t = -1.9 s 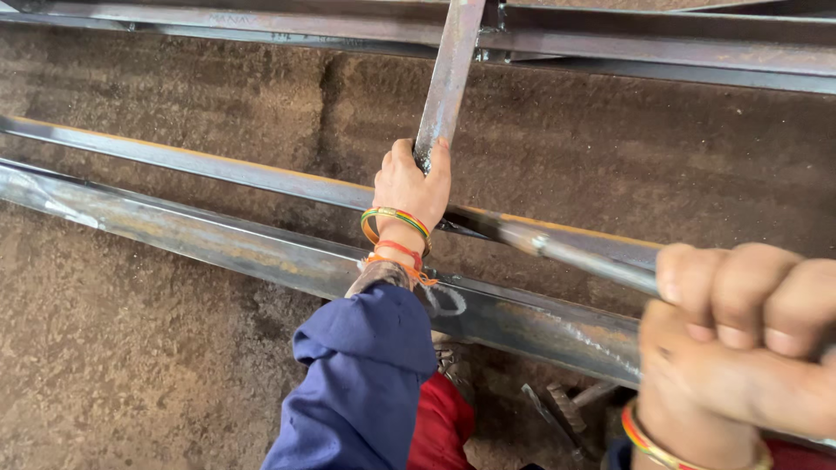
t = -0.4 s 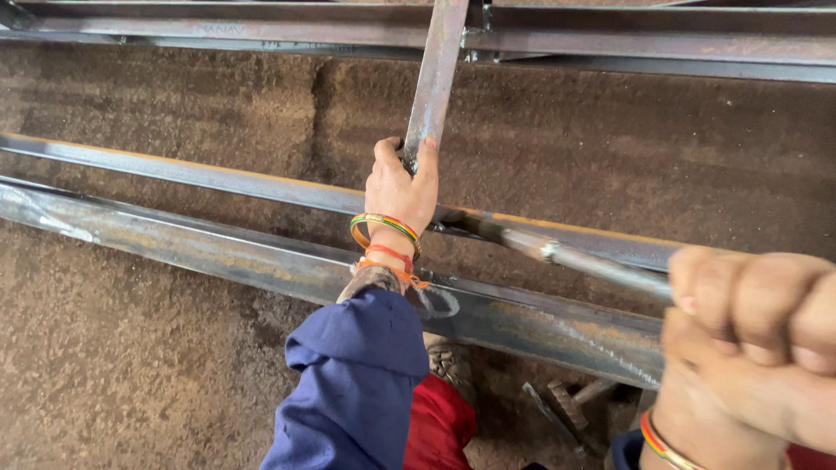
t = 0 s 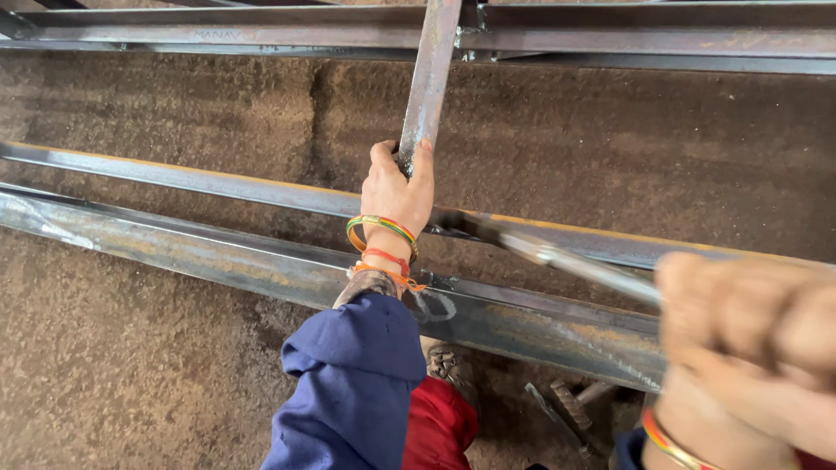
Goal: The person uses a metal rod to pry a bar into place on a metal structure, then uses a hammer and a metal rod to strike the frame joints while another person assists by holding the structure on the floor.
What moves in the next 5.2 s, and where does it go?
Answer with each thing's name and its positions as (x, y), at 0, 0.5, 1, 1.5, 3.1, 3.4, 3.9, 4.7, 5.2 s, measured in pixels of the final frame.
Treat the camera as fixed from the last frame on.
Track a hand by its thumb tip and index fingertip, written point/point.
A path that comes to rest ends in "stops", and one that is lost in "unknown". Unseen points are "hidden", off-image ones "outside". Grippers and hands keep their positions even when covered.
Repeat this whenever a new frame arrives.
long steel rod with chisel tip: (611, 277) (593, 264) (602, 270) (653, 274) (628, 259) (672, 265) (659, 264) (640, 262) (632, 247)
right hand: (749, 368)/(790, 374) (759, 324)/(751, 340) (771, 333)/(774, 350) (832, 327)/(811, 354) (831, 274)/(792, 316) outside unknown

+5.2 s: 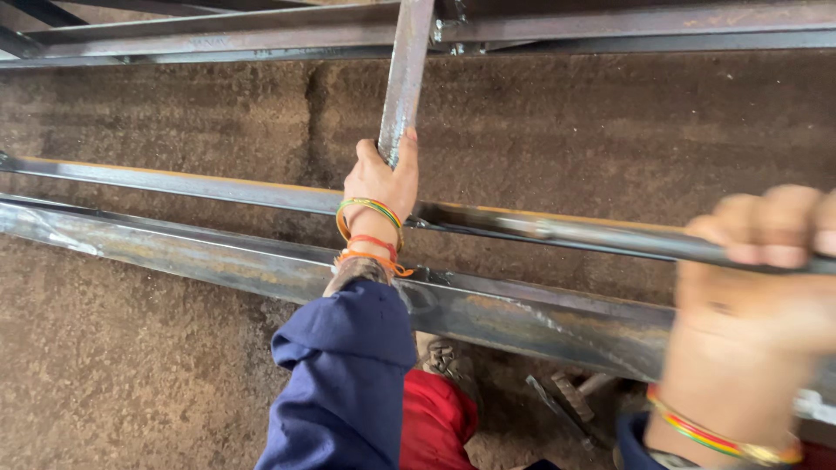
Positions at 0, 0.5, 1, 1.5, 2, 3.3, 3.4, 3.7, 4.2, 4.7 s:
long steel rod with chisel tip: (624, 242) (636, 251) (718, 265) (733, 257) (733, 251) (670, 245) (707, 249) (600, 241) (604, 233) (601, 253)
right hand: outside/(815, 275) outside outside outside outside/(816, 308) outside outside outside/(782, 227) outside/(784, 257) outside/(731, 285)

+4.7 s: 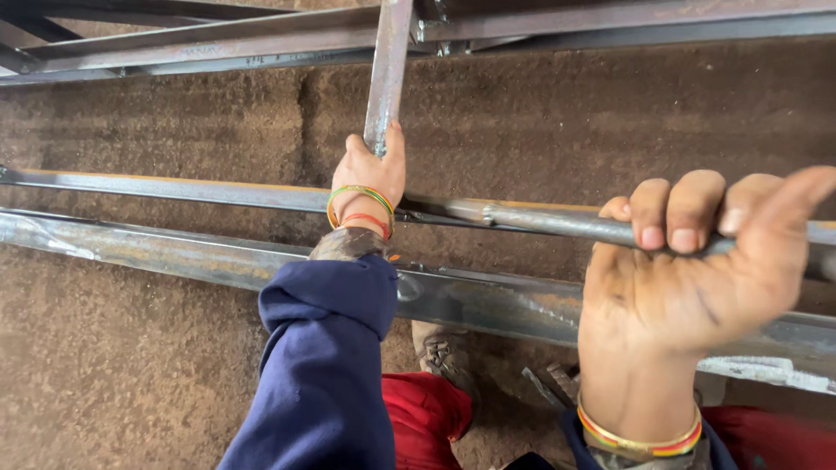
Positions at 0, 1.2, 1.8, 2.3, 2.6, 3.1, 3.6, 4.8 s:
long steel rod with chisel tip: (581, 226) (552, 215) (557, 227) (544, 215) (560, 231) (545, 219) (548, 211) (526, 220)
left hand: (397, 122)/(366, 151) (389, 115)/(364, 135) (390, 116)/(365, 135) (389, 111)/(372, 136) (391, 113)/(372, 136) (394, 113)/(371, 140) (394, 109)/(371, 135) (397, 106)/(374, 137)
right hand: (800, 221)/(702, 247) (787, 212)/(693, 261) (823, 224)/(698, 278) (754, 186)/(659, 245) (804, 250)/(692, 296) (770, 202)/(664, 255) (766, 173)/(662, 234) (697, 209)/(629, 265)

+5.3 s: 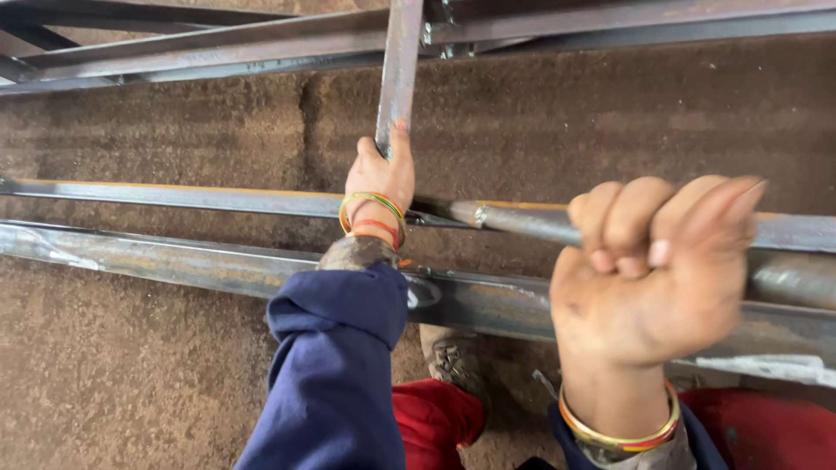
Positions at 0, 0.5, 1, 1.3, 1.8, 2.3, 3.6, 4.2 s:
long steel rod with chisel tip: (559, 228) (604, 246) (642, 242) (596, 225) (612, 226) (641, 239) (729, 430) outside
left hand: (400, 123)/(375, 149) (401, 122)/(377, 150) (397, 120)/(376, 150) (399, 119)/(370, 149) (393, 122)/(371, 152) (393, 119)/(368, 145) (695, 405)/(656, 314) outside
right hand: (741, 214)/(665, 270) (796, 210)/(713, 267) (806, 222)/(732, 281) (747, 175)/(691, 225) (818, 179)/(738, 239) outside/(759, 255) outside outside

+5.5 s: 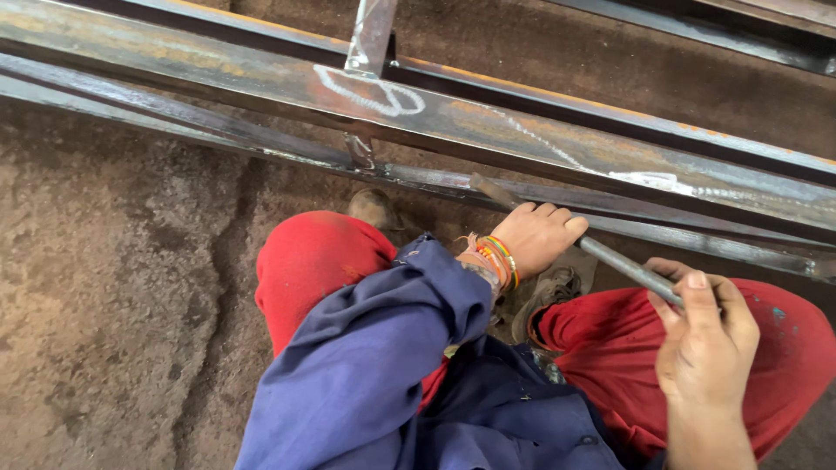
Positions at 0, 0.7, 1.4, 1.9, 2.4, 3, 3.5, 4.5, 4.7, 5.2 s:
long steel rod with chisel tip: (594, 248) (544, 207) (502, 189) (508, 188) (510, 189) (497, 195) (500, 203) (510, 162) (512, 154) hidden
left hand: (562, 238)/(573, 229) (553, 225)/(550, 211) (397, 38)/(349, 28) (389, 31)/(347, 33) (390, 36)/(347, 36) (385, 31)/(346, 36) (383, 30)/(345, 37) (379, 35)/(346, 42) stops
right hand: (697, 277)/(681, 282) (606, 220)/(600, 227) (566, 195)/(559, 197) (569, 191)/(556, 202) (565, 187)/(547, 204) (565, 201)/(551, 211) (561, 210)/(566, 209) (615, 134)/(594, 125) (577, 134)/(557, 133) (611, 162)/(591, 161)

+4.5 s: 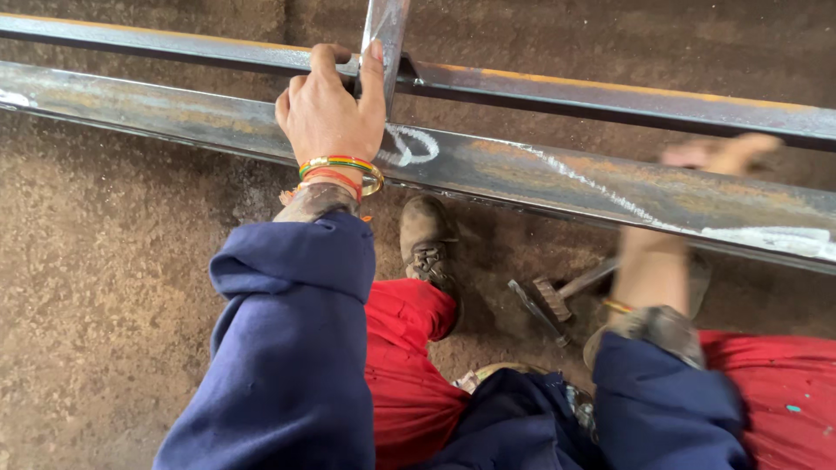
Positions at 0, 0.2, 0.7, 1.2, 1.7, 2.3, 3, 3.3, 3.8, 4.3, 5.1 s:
long steel rod with chisel tip: (590, 168) (594, 157) hidden hidden hidden hidden hidden hidden hidden (542, 210) (506, 222)
right hand: (772, 138)/(739, 111) (701, 129)/(670, 122) (763, 172)/(730, 160) (767, 181)/(722, 156) (681, 174)/(677, 154) (691, 183)/(677, 164) (736, 175)/(694, 156) (738, 189)/(711, 159) (721, 189)/(696, 168) (683, 209)/(664, 188) (589, 230)/(582, 259)

